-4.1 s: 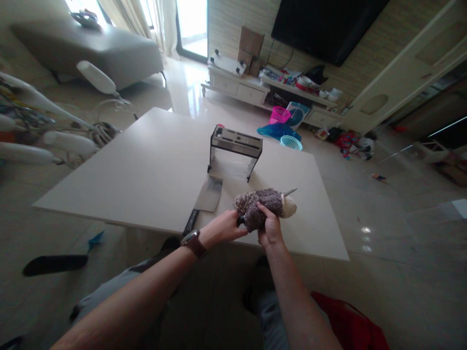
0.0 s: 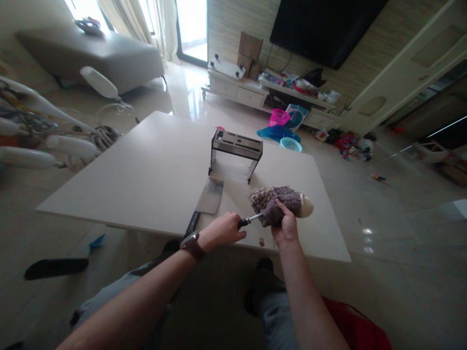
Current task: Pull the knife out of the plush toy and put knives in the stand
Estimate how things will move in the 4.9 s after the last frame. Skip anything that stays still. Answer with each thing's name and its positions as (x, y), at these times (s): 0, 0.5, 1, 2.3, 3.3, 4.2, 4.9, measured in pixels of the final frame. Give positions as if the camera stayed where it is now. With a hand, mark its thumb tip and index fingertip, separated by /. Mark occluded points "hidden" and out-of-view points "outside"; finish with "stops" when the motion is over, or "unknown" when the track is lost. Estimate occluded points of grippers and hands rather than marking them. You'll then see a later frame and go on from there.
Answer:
purple-gray plush toy: (280, 203) (293, 206) (274, 205) (285, 206) (278, 206) (276, 207) (273, 208)
left hand: (244, 233)/(237, 235) (236, 222)/(230, 227) (243, 230)/(235, 231) (238, 225)/(232, 227) (243, 228)/(235, 229) stops
right hand: (274, 200)/(276, 196) (290, 200)/(290, 197) (265, 203)/(268, 198) (282, 201)/(282, 198) (274, 202)/(273, 199) (270, 202)/(269, 199) (267, 203)/(267, 199)

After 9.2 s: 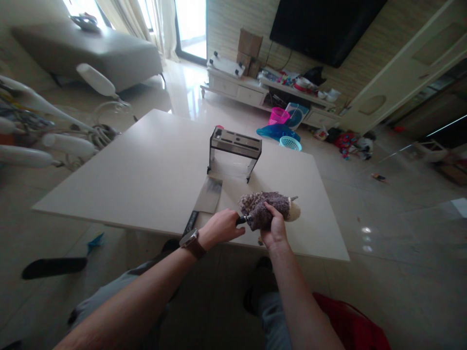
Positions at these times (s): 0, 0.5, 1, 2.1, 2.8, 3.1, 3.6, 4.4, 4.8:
left hand: (243, 229)/(235, 231) (243, 229)/(236, 231) (243, 229)/(235, 231) (243, 229)/(236, 230) (243, 229)/(235, 231) (243, 229)/(236, 231) (244, 228)/(239, 227) (249, 228)/(243, 226) (248, 228)/(243, 225)

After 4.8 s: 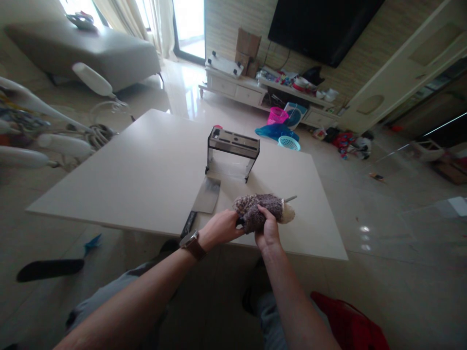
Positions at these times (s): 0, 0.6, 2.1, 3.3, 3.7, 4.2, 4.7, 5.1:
purple-gray plush toy: (263, 210) (263, 210) (263, 210) (263, 210) (263, 210) (278, 202) (300, 207) (277, 204)
left hand: (247, 228)/(242, 226) (247, 229)/(242, 226) (247, 228)/(241, 226) (247, 228)/(243, 225) (248, 229)/(243, 225) (242, 227)/(236, 229) stops
right hand: (257, 206)/(259, 203) (257, 206)/(258, 203) (257, 207)/(258, 203) (257, 206)/(257, 203) (257, 206)/(258, 203) (272, 200)/(274, 196) (293, 199)/(296, 197) (270, 201)/(274, 196)

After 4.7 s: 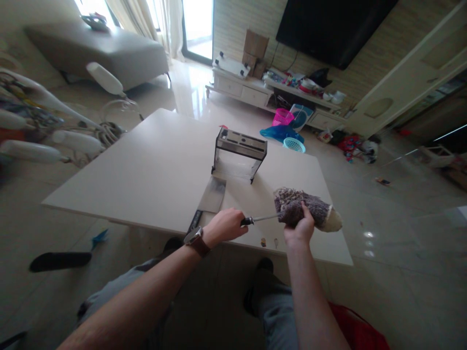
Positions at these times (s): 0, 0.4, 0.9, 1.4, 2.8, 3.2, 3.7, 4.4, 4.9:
purple-gray plush toy: (306, 209) (283, 205) (269, 210) (269, 210) (269, 210) (269, 211) (290, 204) (292, 205) (278, 207)
left hand: (245, 227)/(239, 231) (248, 231)/(241, 232) (254, 231)/(250, 228) (255, 231)/(250, 228) (254, 232)/(250, 229) (254, 232)/(249, 230) (244, 224)/(237, 227) (240, 224)/(233, 228) (246, 226)/(239, 229)
right hand: (299, 201)/(302, 199) (276, 202)/(279, 198) (263, 206)/(265, 202) (264, 207)/(266, 203) (264, 207)/(265, 203) (264, 207)/(266, 203) (284, 200)/(284, 198) (286, 201)/(287, 198) (271, 203)/(273, 199)

